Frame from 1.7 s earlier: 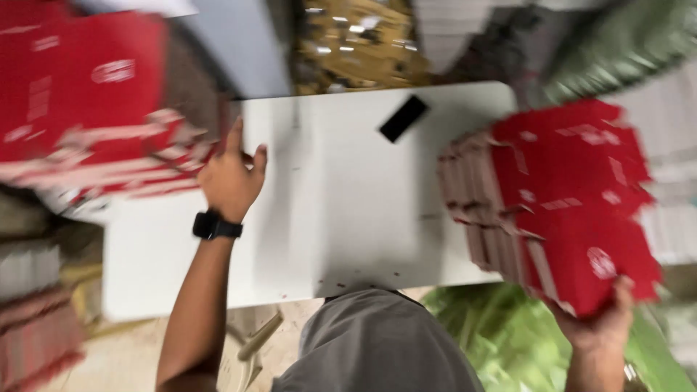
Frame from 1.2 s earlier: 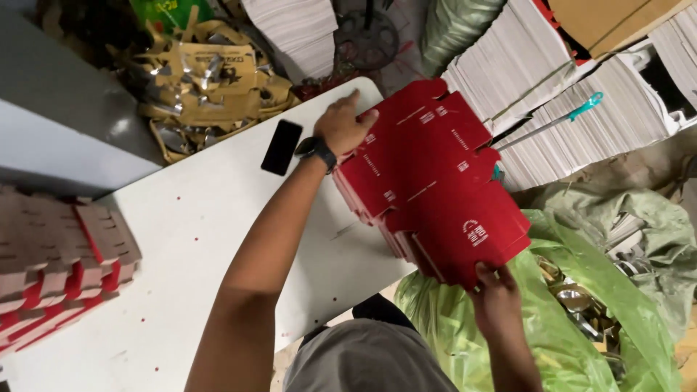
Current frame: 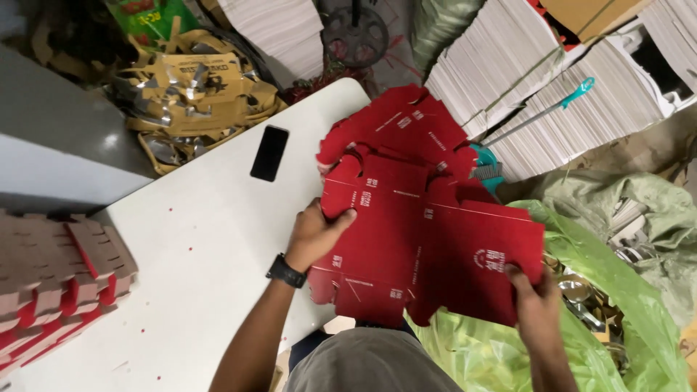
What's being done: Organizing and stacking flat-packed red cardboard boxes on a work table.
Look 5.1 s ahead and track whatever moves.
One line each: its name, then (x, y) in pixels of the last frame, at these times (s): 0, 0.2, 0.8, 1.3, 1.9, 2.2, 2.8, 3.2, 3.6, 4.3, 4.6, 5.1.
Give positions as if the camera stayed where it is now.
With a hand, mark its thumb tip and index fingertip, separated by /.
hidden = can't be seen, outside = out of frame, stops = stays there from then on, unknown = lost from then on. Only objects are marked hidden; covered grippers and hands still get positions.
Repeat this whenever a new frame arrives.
bundle of flat red cardboard boxes: (425, 242) (392, 267) (230, 325) (223, 335) (223, 310) (143, 388) outside outside outside outside outside outside
left hand: (353, 211)/(341, 207) (301, 261)/(290, 239) (172, 361)/(150, 352) (170, 365)/(124, 350) (160, 319)/(161, 315) (22, 367)/(50, 339) (98, 390)/(122, 370) outside outside outside outside outside
right hand: (509, 266)/(514, 251) (490, 306)/(512, 288) (301, 303)/(325, 267) (312, 304)/(314, 276) (312, 287)/(311, 274) (237, 391)/(242, 320) outside/(150, 371) outside outside outside outside outside

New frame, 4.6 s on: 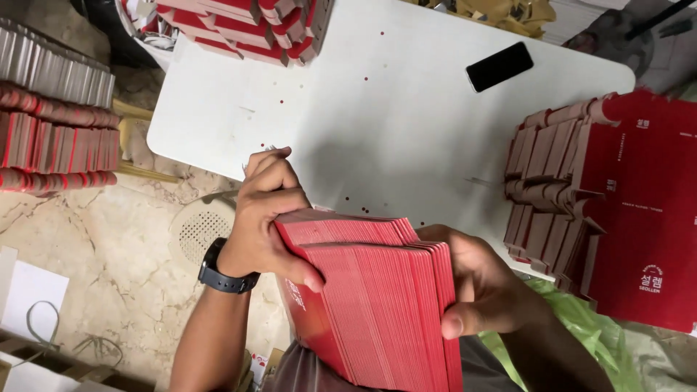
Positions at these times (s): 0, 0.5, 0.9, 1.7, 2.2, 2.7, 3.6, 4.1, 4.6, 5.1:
bundle of flat red cardboard boxes: (368, 299) (335, 298) (344, 297) (407, 318) (452, 327) (459, 318) (338, 269) (282, 229) (250, 218) (236, 211)
left hand: (316, 293)/(302, 219) (277, 297)/(277, 217) (279, 301)/(281, 220) (355, 327)/(335, 243) (407, 336)/(377, 252) (422, 331)/(390, 248) (307, 278)/(302, 200) (238, 231)/(256, 162) (216, 213)/(249, 149) (198, 208)/(230, 140)
right hand: (447, 328)/(403, 256) (411, 334)/(375, 254) (428, 285)/(418, 266) (486, 349)/(495, 300) outside/(525, 323) (536, 362)/(539, 308) (406, 328)/(408, 264) (344, 263)/(364, 221) (280, 294)/(316, 241) (283, 272)/(323, 229)

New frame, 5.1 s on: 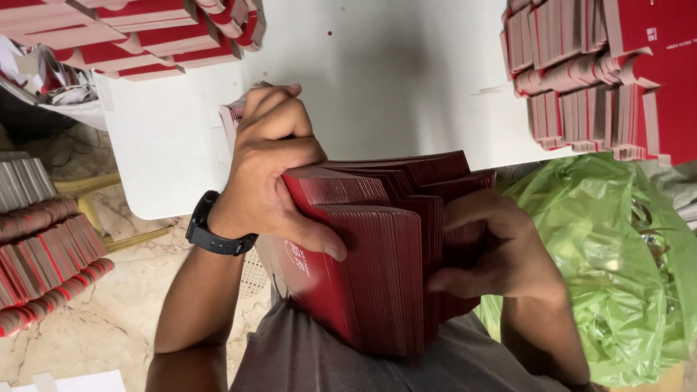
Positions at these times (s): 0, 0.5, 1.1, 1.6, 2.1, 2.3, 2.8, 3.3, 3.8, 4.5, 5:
bundle of flat red cardboard boxes: (362, 248) (355, 244) (416, 219) (509, 214) (565, 235) (577, 235) (593, 229) (577, 230) (555, 237) (477, 237) (439, 242)
left hand: (336, 268)/(312, 175) (341, 262)/(310, 164) (411, 238)/(364, 150) (528, 228)/(447, 157) (581, 260)/(487, 196) (591, 265)/(494, 200) (610, 250)/(518, 185) (609, 252)/(514, 184) (593, 260)/(502, 191) (505, 263)/(418, 186) (467, 266)/(387, 186)
right hand: (435, 281)/(459, 219) (432, 302)/(434, 213) (498, 240)/(527, 154) (596, 237)/(587, 160) (647, 241)/(629, 175) (654, 240)/(634, 178) (682, 205)/(645, 183) (661, 249)/(646, 178) (617, 203)/(619, 203) (548, 257)/(556, 210) (540, 287)/(523, 212)

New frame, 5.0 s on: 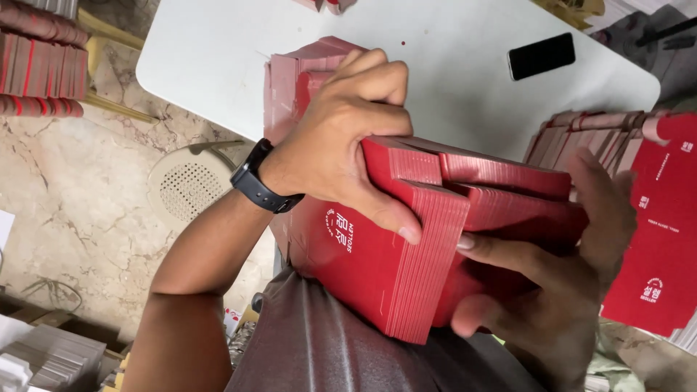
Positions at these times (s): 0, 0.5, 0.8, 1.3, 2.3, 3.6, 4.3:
bundle of flat red cardboard boxes: (394, 223) (406, 228) (434, 248) (474, 276) (474, 259) (355, 168) (240, 65)
bundle of flat red cardboard boxes: hidden hidden hidden hidden hidden (169, 261) (30, 217)
left hand: (406, 251)/(383, 150) (417, 254)/(389, 155) (453, 281)/(420, 180) (504, 303)/(466, 212) (507, 260)/(537, 162) (175, 307)/(152, 246) (53, 237)/(40, 229)
right hand: (452, 308)/(474, 243) (452, 290)/(487, 245) (475, 305)/(513, 264) (558, 305)/(543, 324) (533, 286)/(551, 245) (404, 137)/(377, 136) (310, 66)/(317, 45)

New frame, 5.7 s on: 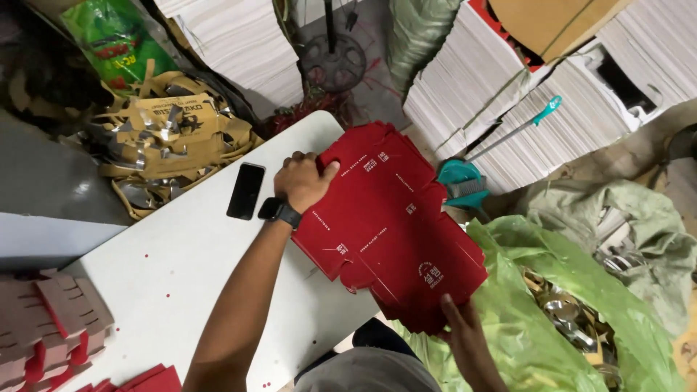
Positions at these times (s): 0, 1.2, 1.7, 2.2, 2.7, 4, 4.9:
bundle of flat red cardboard boxes: (387, 226) (431, 224) (398, 224) (409, 190) (413, 186) outside outside
left hand: (335, 162)/(315, 166) (324, 236)/(298, 200) (309, 193)/(282, 149) (320, 183)/(287, 125) (320, 173)/(299, 139) outside outside
right hand: (447, 298)/(451, 287) (519, 306)/(530, 298) (484, 262)/(578, 265) (511, 257)/(556, 233) (523, 255)/(562, 233) outside outside

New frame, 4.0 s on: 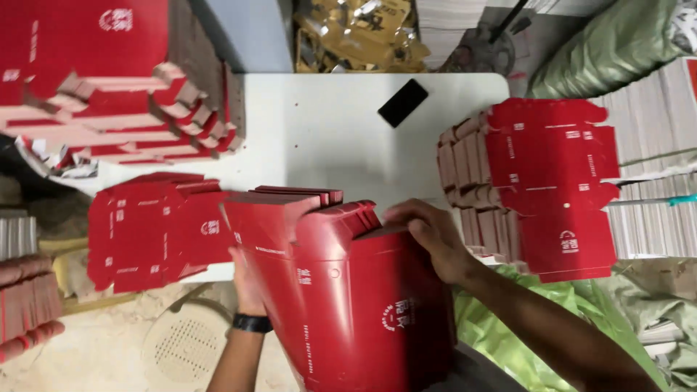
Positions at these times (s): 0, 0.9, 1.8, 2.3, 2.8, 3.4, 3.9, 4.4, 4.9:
bundle of flat red cardboard boxes: (343, 292) (357, 305) (402, 374) (409, 391) (443, 387) (506, 332) (525, 310) (483, 314) (345, 314)
left hand: (232, 243)/(264, 237) (241, 286)/(275, 271) (419, 387)/(344, 336) outside/(340, 348) outside/(359, 345) (503, 371)/(448, 260) (525, 352)/(475, 242) (480, 348)/(439, 239) (342, 346)/(326, 231)
right hand: (413, 217)/(384, 212) (373, 242)/(376, 252) (410, 283)/(387, 266) (469, 367)/(416, 321) (502, 361)/(457, 317) (591, 332)/(534, 272) (583, 295)/(552, 254) (549, 322)/(517, 271) (404, 302)/(408, 255)

